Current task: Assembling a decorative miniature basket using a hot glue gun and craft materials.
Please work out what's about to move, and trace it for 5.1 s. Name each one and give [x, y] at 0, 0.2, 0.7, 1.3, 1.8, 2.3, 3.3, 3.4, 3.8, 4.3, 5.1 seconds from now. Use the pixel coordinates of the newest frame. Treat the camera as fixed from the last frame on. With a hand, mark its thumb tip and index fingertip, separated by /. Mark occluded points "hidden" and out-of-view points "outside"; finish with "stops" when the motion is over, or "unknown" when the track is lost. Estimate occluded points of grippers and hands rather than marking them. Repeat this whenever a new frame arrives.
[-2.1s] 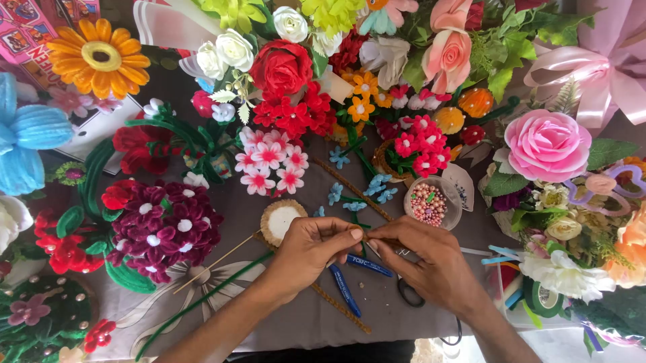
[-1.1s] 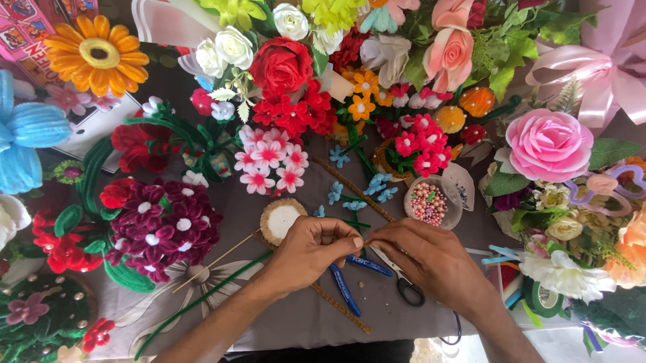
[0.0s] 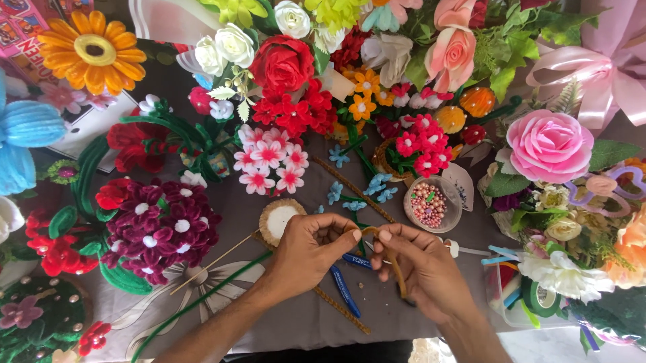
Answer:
right hand: [382, 234]/[373, 242] [380, 234]/[373, 234] [376, 235]/[368, 229] [370, 246]/[368, 232] [372, 244]/[375, 232] [374, 237]/[376, 223] [372, 239]/[367, 235] [371, 239]/[367, 235] [372, 239]/[367, 236] [373, 238]/[370, 240] [380, 241]/[371, 242]

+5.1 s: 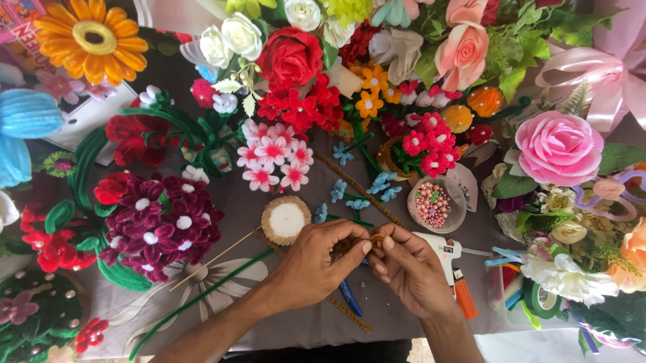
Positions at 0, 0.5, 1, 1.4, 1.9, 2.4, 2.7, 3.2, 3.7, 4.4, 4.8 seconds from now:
brown pipe cleaner coil: [376, 240] [377, 242] [378, 238] [372, 238] [376, 242] [373, 246] [370, 254] [365, 267] [363, 267] [374, 261] [373, 259]
left hand: [370, 243]/[372, 251] [372, 245]/[375, 253] [372, 242]/[376, 250] [365, 243]/[370, 246] [370, 249]/[377, 249] [369, 254]/[373, 253] [366, 260]/[364, 271] [363, 271]/[365, 281] [359, 270]/[358, 279] [365, 262]/[367, 275] [371, 250]/[371, 266]
right hand: [386, 240]/[376, 242] [384, 241]/[380, 242] [386, 244]/[378, 247] [383, 242]/[378, 242] [387, 245]/[381, 247] [382, 251]/[378, 251] [380, 268]/[382, 232] [380, 282]/[371, 268] [372, 273]/[368, 263] [381, 257]/[374, 268] [383, 255]/[373, 262]

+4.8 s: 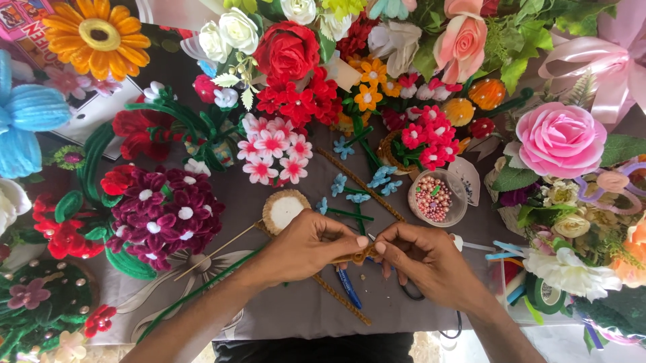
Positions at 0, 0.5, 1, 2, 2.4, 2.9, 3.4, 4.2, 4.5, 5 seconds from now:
brown pipe cleaner coil: [369, 250] [372, 251] [366, 267] [370, 259] [370, 253] [373, 246] [373, 249] [371, 236] [365, 228] [353, 240]
left hand: [367, 241]/[368, 257] [365, 251]/[363, 263] [366, 265]/[364, 276] [369, 258]/[367, 266] [363, 257]/[367, 255] [372, 249]/[374, 257] [375, 249]/[373, 262] [370, 236]/[373, 241] [362, 230]/[368, 232] [353, 239]/[357, 245]
right hand: [379, 246]/[370, 253] [379, 245]/[372, 255] [383, 273]/[367, 257] [374, 257]/[377, 266] [373, 254]/[370, 261] [381, 244]/[373, 252] [382, 248]/[374, 256] [384, 243]/[379, 225] [362, 264]/[359, 246] [368, 255]/[363, 249]

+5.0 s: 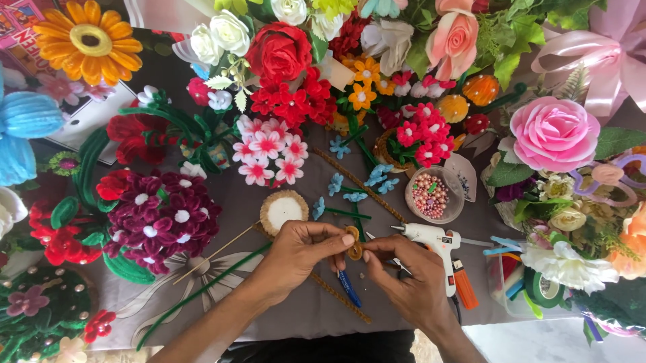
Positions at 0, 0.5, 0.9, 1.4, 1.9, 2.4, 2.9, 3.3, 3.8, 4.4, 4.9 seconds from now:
brown pipe cleaner coil: [352, 240] [351, 245] [328, 236] [321, 230] [342, 229] [345, 231] [349, 234] [352, 236] [355, 236] [332, 230] [343, 230]
blue-handled cutting pliers: [344, 275] [344, 275] [344, 275] [353, 266] [365, 261] [367, 265] [372, 267] [375, 268] [375, 270] [340, 271] [338, 271]
short brown pipe cleaner offcut: hidden hidden hidden hidden hidden hidden hidden hidden hidden [368, 232] [415, 226]
left hand: [352, 239]/[356, 245] [352, 244]/[356, 251] [328, 238]/[333, 236] [316, 233]/[325, 233] [339, 230]/[347, 235] [342, 232]/[348, 235] [347, 234]/[353, 235] [350, 237]/[356, 237] [353, 237]/[359, 238] [332, 228]/[337, 233] [343, 226]/[348, 230]
right hand: [367, 254]/[362, 249] [367, 251]/[362, 241] [340, 282]/[362, 246] [358, 286]/[367, 246] [375, 271]/[353, 265] [378, 271]/[362, 278] [381, 275]/[366, 274] [380, 271]/[369, 288] [380, 272]/[378, 296] [331, 281]/[351, 251] [364, 244]/[368, 242]

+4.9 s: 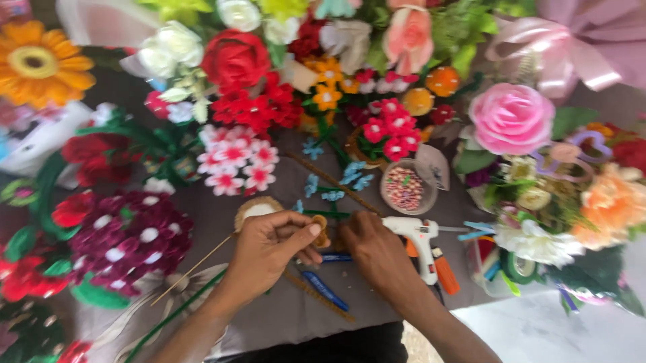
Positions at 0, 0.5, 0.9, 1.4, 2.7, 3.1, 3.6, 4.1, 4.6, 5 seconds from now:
brown pipe cleaner coil: [319, 231] [269, 218] [319, 209] [329, 198] [330, 206] [327, 208] [326, 207] [325, 208] [327, 209] [332, 206]
short brown pipe cleaner offcut: [390, 220] [432, 210] [469, 261] stops
left hand: [318, 228]/[325, 231] [264, 218]/[274, 216] [319, 213]/[325, 212] [325, 210]/[332, 201] [325, 212]/[331, 208] [320, 211]/[325, 205] [320, 208]/[327, 206] [319, 207]/[326, 206] [323, 208]/[330, 209] [325, 215]/[333, 206]
right hand: [345, 242]/[349, 241] [431, 219]/[437, 218] [344, 223]/[340, 205] [338, 206]/[338, 188] [338, 213]/[339, 200] [334, 218]/[336, 203] [335, 217]/[336, 204] [331, 220]/[337, 208] [332, 220]/[336, 208] [339, 217]/[345, 205]

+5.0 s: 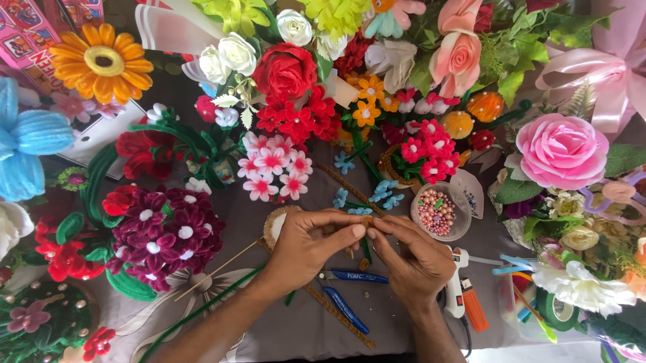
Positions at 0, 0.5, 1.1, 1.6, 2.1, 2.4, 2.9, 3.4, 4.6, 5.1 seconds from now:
brown pipe cleaner coil: [367, 222] [365, 225] [361, 224] [360, 225] [356, 227] [357, 227] [357, 229] [359, 223] [354, 226] [354, 234]
left hand: [361, 231]/[368, 222] [360, 230]/[365, 233] [358, 227]/[364, 232] [356, 228]/[364, 233] [354, 231]/[359, 237] [354, 230]/[358, 237] [354, 233]/[358, 237] [355, 228]/[361, 226] [354, 225]/[359, 234] [353, 235]/[356, 235]
right hand: [373, 235]/[380, 223] [367, 238]/[377, 224] [364, 236]/[373, 224] [362, 237]/[372, 227] [361, 241]/[366, 230] [360, 240]/[366, 229] [360, 242]/[365, 231] [363, 235]/[369, 224] [358, 237]/[360, 227] [354, 245]/[361, 216]

